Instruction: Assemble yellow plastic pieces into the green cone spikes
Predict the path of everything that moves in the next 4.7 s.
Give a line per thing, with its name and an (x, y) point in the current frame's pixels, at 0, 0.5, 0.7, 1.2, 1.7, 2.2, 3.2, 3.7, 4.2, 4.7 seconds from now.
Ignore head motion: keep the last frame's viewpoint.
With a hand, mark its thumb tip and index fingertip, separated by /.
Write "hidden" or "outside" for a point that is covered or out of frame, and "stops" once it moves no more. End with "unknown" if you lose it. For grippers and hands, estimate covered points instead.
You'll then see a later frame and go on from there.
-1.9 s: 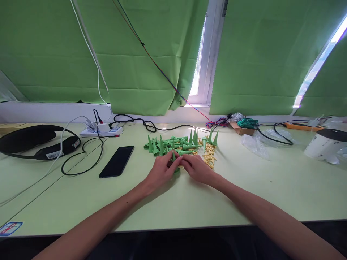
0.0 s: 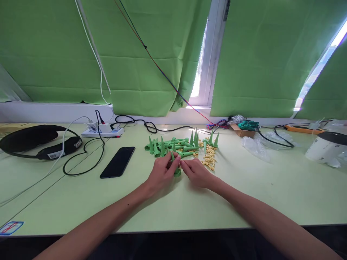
green plastic cone spike: (175, 163) (180, 158) (183, 155) (181, 166) (182, 161) (185, 152) (182, 161) (183, 156) (183, 162) (184, 163)
left hand: (179, 158)/(178, 163) (171, 155)/(177, 154) (173, 154)/(175, 167) (180, 159)/(178, 172) (184, 165)/(178, 172) (179, 155)/(180, 167) (184, 163)/(177, 170) (184, 161)/(182, 156) (182, 157)/(182, 172) (186, 165)/(179, 170)
right hand: (180, 162)/(191, 171) (186, 152)/(191, 166) (190, 150)/(193, 163) (186, 156)/(189, 166) (188, 152)/(193, 168) (192, 150)/(194, 163) (184, 156)/(193, 167) (187, 151)/(192, 164) (187, 156)/(193, 167) (185, 152)/(194, 171)

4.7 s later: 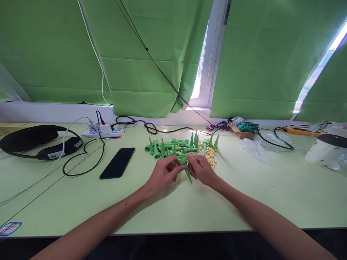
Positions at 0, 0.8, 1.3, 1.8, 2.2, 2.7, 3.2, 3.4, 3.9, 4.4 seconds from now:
small yellow plastic piece: hidden hidden hidden hidden (183, 160) (183, 169) (181, 173) (181, 174) (181, 172) (188, 172)
left hand: (186, 166)/(179, 171) (183, 160)/(184, 172) (184, 163)/(181, 171) (183, 164)/(174, 173) (179, 156)/(181, 168) (179, 157)/(177, 173) (180, 157)/(181, 174) (180, 156)/(181, 174) (180, 157)/(185, 163) (187, 165)/(178, 174)
right hand: (186, 154)/(195, 172) (187, 157)/(191, 169) (187, 157)/(193, 170) (186, 156)/(192, 169) (182, 163)/(193, 170) (179, 171)/(189, 176) (178, 173)/(185, 180) (178, 173)/(185, 180) (178, 172)/(185, 179) (193, 152)/(198, 163)

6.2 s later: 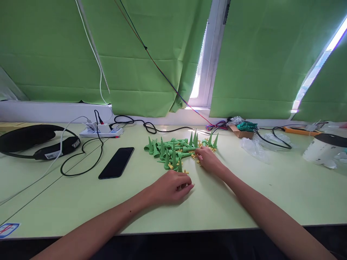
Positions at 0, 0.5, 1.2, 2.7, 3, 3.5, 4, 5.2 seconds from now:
green plastic cone spike: (180, 167) (180, 167) (180, 167) (180, 167) (180, 167) (181, 168) (180, 164) (174, 159)
small yellow plastic piece: hidden hidden hidden (187, 151) (187, 152) hidden hidden (181, 157)
left hand: (191, 186)/(185, 193) (190, 186)/(184, 193) (187, 173)/(187, 173) (182, 163)/(180, 153) (184, 164)/(182, 155) (185, 169)/(183, 171) (184, 167)/(178, 174) (181, 160)/(179, 163)
right hand: (200, 156)/(195, 156) (196, 155)/(195, 157) (193, 148)/(192, 151) (191, 154)/(188, 155) (190, 155)/(188, 156) (189, 154)/(187, 156) (187, 155)/(187, 159) (185, 158)/(183, 159)

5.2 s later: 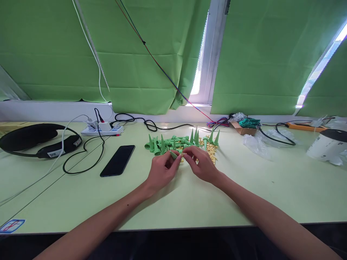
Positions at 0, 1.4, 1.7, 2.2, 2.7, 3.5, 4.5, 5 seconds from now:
right hand: (185, 155)/(183, 156) (184, 156)/(182, 159) (184, 155)/(190, 165) (184, 156)/(185, 161) (184, 155)/(192, 166) (184, 154)/(190, 164) (184, 155)/(191, 165) (183, 158)/(183, 161)

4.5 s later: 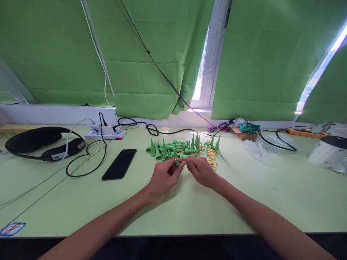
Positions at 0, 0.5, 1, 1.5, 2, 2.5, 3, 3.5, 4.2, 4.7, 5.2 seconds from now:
green plastic cone spike: (177, 164) (176, 162) (176, 162) (174, 161) (177, 163) (179, 167) (180, 170) stops
left hand: (184, 165)/(182, 167) (182, 163)/(180, 166) (181, 163)/(180, 167) (180, 160)/(178, 166) (183, 167)/(182, 164) (184, 168)/(185, 165) (180, 168)/(185, 166) (179, 170)/(186, 167) (180, 171)/(187, 169) stops
right hand: (186, 160)/(192, 170) (185, 163)/(185, 166) (185, 162)/(194, 170) (185, 163)/(184, 165) (187, 161)/(189, 167) (187, 161)/(194, 168) (187, 161)/(193, 169) (187, 160)/(196, 169) (186, 159)/(196, 168) (184, 158)/(195, 171) (184, 159)/(194, 172)

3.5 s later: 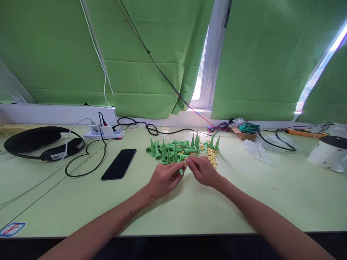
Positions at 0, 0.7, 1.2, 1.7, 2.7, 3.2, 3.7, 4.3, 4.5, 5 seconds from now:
green plastic cone spike: (181, 171) (181, 172) (182, 173) (182, 170) (183, 170) (189, 165) (187, 164) (186, 165) (185, 162) (185, 161)
left hand: (179, 170)/(186, 167) (180, 170)/(187, 168) (180, 171)/(186, 169) (183, 171)/(187, 169) (184, 175)/(185, 177) (190, 183)/(189, 188) (191, 187)/(185, 195) (193, 183)/(198, 182) (191, 183)/(197, 176) (189, 184)/(195, 176)
right hand: (187, 160)/(195, 169) (186, 159)/(196, 168) (184, 158)/(195, 171) (184, 158)/(194, 171) (183, 165)/(185, 169) (191, 154)/(192, 158) (187, 159)/(191, 163) (197, 150)/(193, 150) (197, 154)/(191, 153) (194, 160)/(190, 157)

